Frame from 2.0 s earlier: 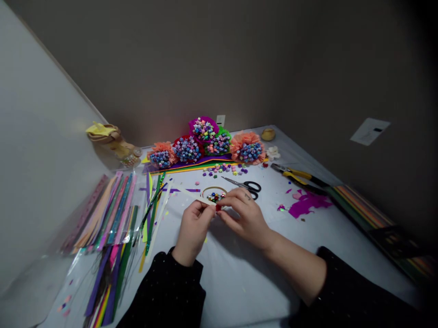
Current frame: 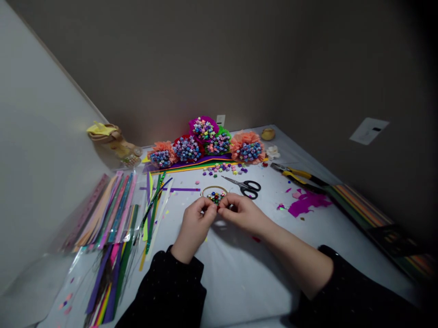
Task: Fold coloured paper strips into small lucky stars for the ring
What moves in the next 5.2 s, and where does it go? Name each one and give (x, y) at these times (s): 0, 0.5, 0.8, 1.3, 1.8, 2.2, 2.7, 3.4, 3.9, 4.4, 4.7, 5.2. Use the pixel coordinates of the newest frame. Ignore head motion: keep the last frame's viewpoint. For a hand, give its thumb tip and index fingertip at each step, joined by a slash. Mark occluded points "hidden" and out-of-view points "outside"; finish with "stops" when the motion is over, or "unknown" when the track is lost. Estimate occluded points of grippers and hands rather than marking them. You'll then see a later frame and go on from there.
red paper strip / lucky star: (218, 210) (218, 207) (219, 205) (214, 200) (212, 204) (231, 238) (233, 227) (217, 200) (215, 204) (226, 227) (229, 227) (214, 208)

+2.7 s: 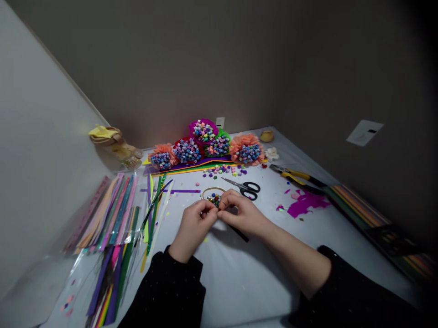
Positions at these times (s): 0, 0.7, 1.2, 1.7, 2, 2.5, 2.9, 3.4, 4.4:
red paper strip / lucky star: (233, 228) (217, 201) (215, 205) (226, 228) (229, 227) (215, 209) (217, 206) stops
right hand: (221, 212)/(222, 213) (224, 206)/(223, 208) (223, 210)/(223, 213) (223, 213)/(223, 216) (222, 213)/(222, 216) (221, 208)/(219, 210) (222, 205)/(222, 210) (222, 207)/(218, 202) (224, 205)/(223, 209)

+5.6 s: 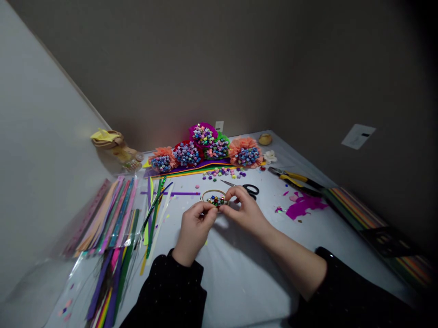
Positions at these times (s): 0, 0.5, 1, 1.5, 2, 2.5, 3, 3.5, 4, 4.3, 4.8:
right hand: (221, 206)/(224, 205) (223, 207)/(222, 211) (221, 210)/(215, 207) (223, 206)/(223, 211) (225, 211)/(226, 214) (223, 210)/(224, 215) (222, 209)/(223, 212) (222, 207)/(222, 209) (221, 206)/(221, 208) (223, 206)/(222, 208) (222, 210)/(218, 205)

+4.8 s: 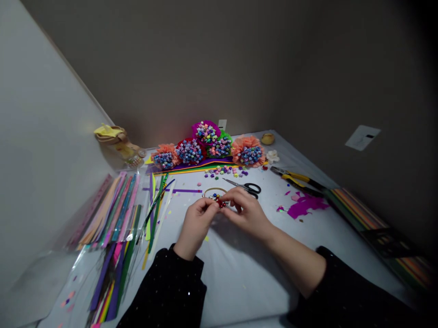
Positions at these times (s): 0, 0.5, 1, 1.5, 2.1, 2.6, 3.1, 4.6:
red paper strip / lucky star: (221, 205) (221, 207) (221, 205) (222, 207) (221, 207) (221, 206) (216, 204) (194, 197)
black-handled scissors: (246, 188) (246, 188) (246, 188) (246, 188) (246, 188) (246, 188) (245, 188) (217, 217)
left hand: (218, 204)/(219, 209) (219, 206)/(220, 210) (220, 206)/(221, 209) (219, 207)/(221, 210) (219, 206)/(220, 211) (221, 205)/(219, 209) (215, 201)/(214, 207) (190, 195)/(193, 201)
right hand: (224, 207)/(221, 202) (225, 206)/(220, 205) (225, 205)/(226, 210) (226, 206)/(224, 208) (224, 207)/(225, 210) (222, 203)/(225, 210) (251, 194)/(254, 192) (216, 225)/(226, 223)

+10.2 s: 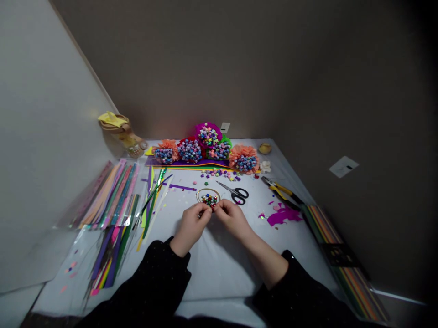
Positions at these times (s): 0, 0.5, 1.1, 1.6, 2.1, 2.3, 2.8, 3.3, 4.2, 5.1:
left hand: (210, 210)/(211, 214) (210, 210)/(210, 215) (211, 212)/(213, 216) (211, 213)/(215, 207) stops

